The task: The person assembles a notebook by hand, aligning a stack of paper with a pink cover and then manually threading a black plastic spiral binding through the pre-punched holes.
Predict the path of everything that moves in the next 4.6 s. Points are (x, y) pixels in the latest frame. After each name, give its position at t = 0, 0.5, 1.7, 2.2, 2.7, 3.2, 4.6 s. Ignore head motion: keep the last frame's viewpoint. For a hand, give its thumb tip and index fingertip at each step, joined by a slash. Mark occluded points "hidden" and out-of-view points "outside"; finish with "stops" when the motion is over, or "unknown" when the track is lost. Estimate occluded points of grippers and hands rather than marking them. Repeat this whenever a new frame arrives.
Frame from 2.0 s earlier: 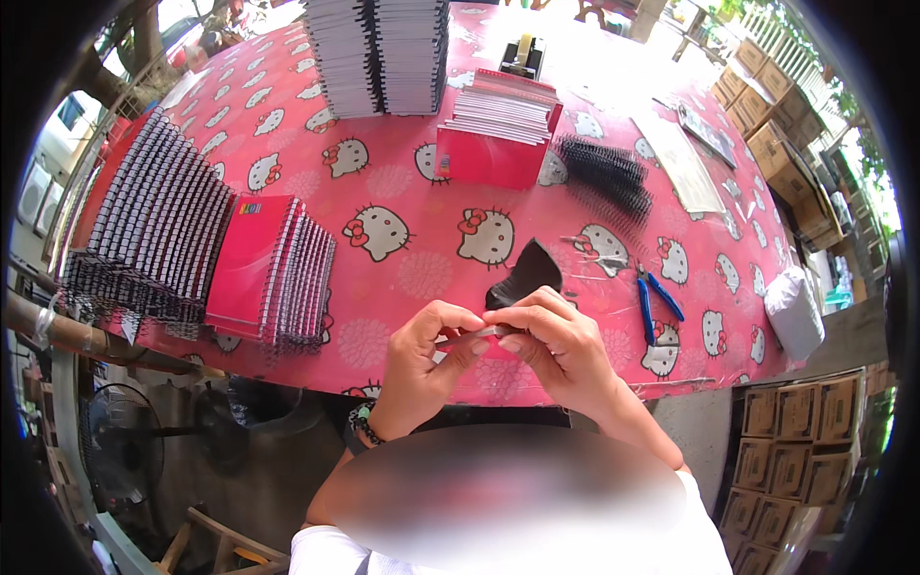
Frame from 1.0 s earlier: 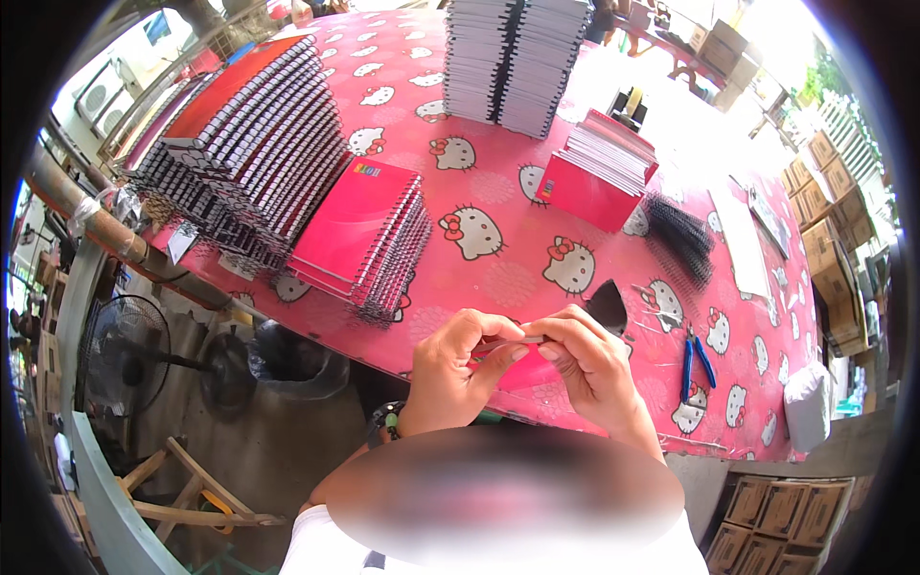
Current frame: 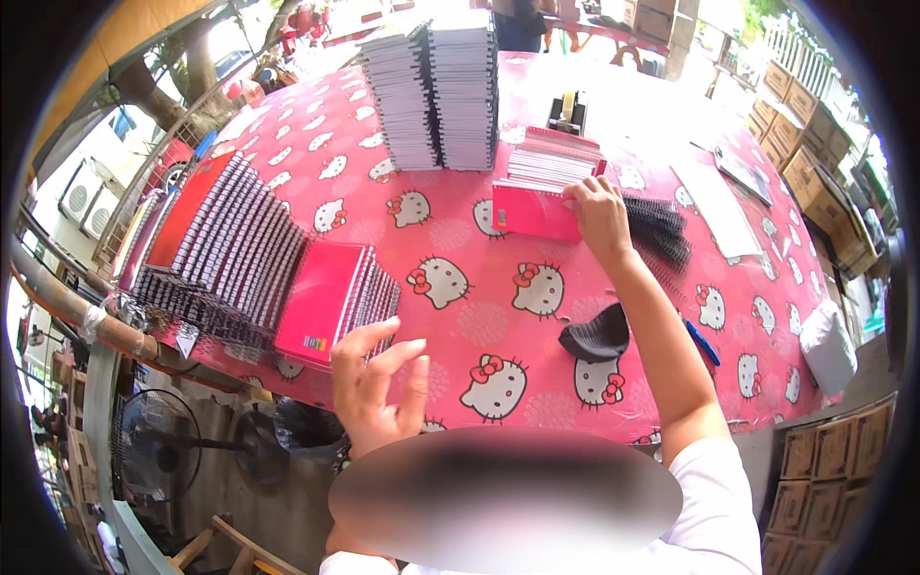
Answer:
pink notebook: (538, 211) (503, 385) (494, 364) (496, 366) (498, 366) (500, 368) (477, 371)
curved black rubber pad: (598, 335) (598, 335) (598, 335) (598, 335) (598, 335) (598, 335) (546, 374)
black plastic spiral coil: hidden hidden hidden (591, 373) (587, 373) (585, 374) (543, 387)
left hand: (420, 361)/(413, 345) (474, 375)/(470, 353) (530, 373)/(534, 359) (534, 375)/(538, 363) (542, 378)/(541, 364) (552, 386)/(550, 365) (529, 394)/(513, 336)
right hand: (566, 202)/(568, 192) (539, 381)/(537, 363) (614, 336)/(594, 312) (581, 386)/(575, 370) (578, 381)/(574, 366) (570, 387)/(562, 345) (571, 374)/(553, 359)

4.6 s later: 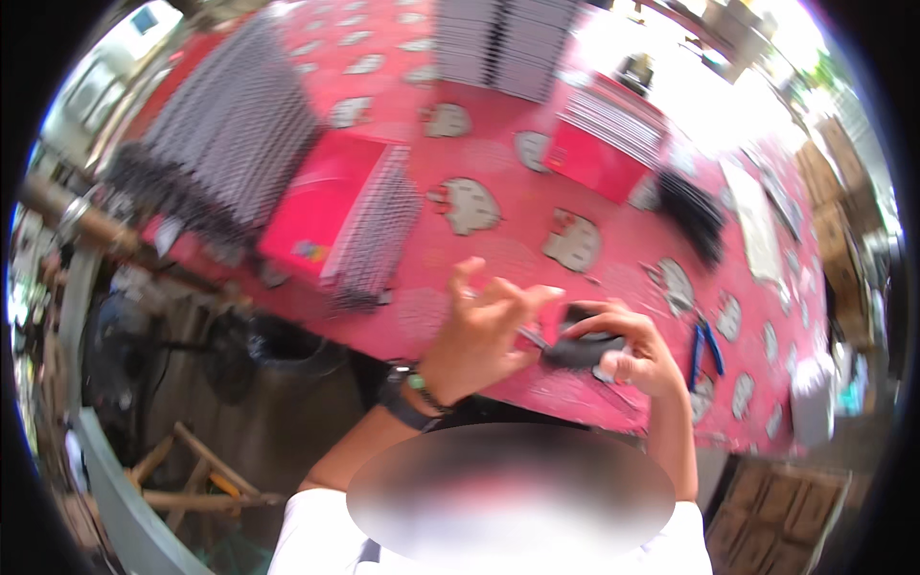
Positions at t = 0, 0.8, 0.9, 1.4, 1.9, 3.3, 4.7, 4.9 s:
pink notebook: (503, 319) (532, 345) (530, 346) (548, 337) (544, 376) (528, 383) (339, 191) (340, 191)
curved black rubber pad: (582, 345) (578, 303) (571, 310) (606, 276) hidden (579, 290) stops
black plastic spiral coil: (572, 358) (547, 326) (544, 327) (561, 311) (571, 330) (521, 348) (369, 205) (374, 204)
left hand: (554, 360)/(558, 293) (548, 342)/(522, 300) (546, 342)/(520, 299) (557, 322)/(546, 294) (555, 318)/(548, 310) (544, 346)/(531, 322) (304, 249)/(328, 215) (284, 267)/(295, 228)
right hand: (609, 354)/(587, 329) (567, 329)/(567, 279) (563, 327)/(566, 274) (602, 299)/(606, 257) (573, 322)/(572, 286) (552, 343)/(556, 332) (425, 109)/(398, 134) (446, 114)/(431, 123)

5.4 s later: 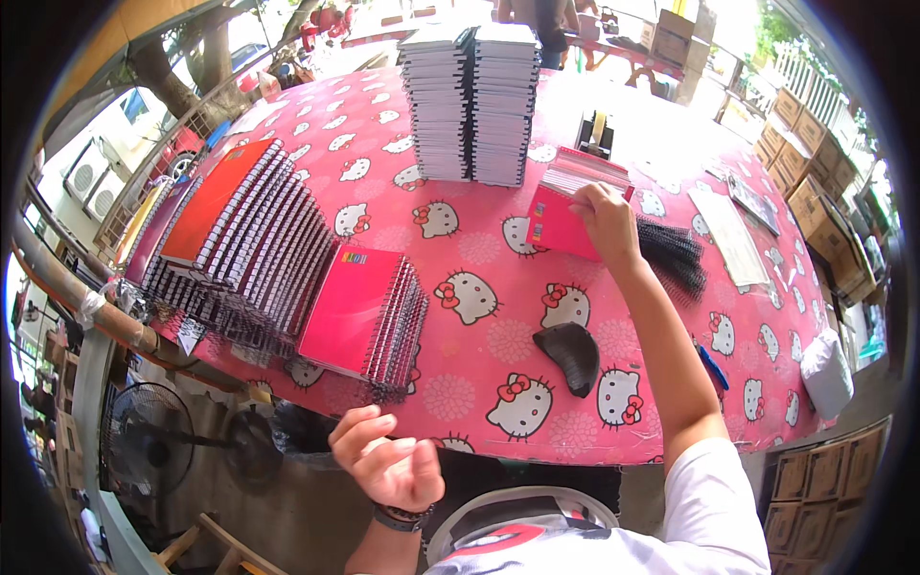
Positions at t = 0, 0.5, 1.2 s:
pink-covered unbound notebook: (571, 224) (508, 409) (500, 400)
left hand: (423, 441)/(401, 437) (514, 413)/(515, 380) (514, 408)/(512, 391)
right hand: (573, 212)/(578, 204) (514, 419)/(509, 396) (615, 333)/(598, 309)

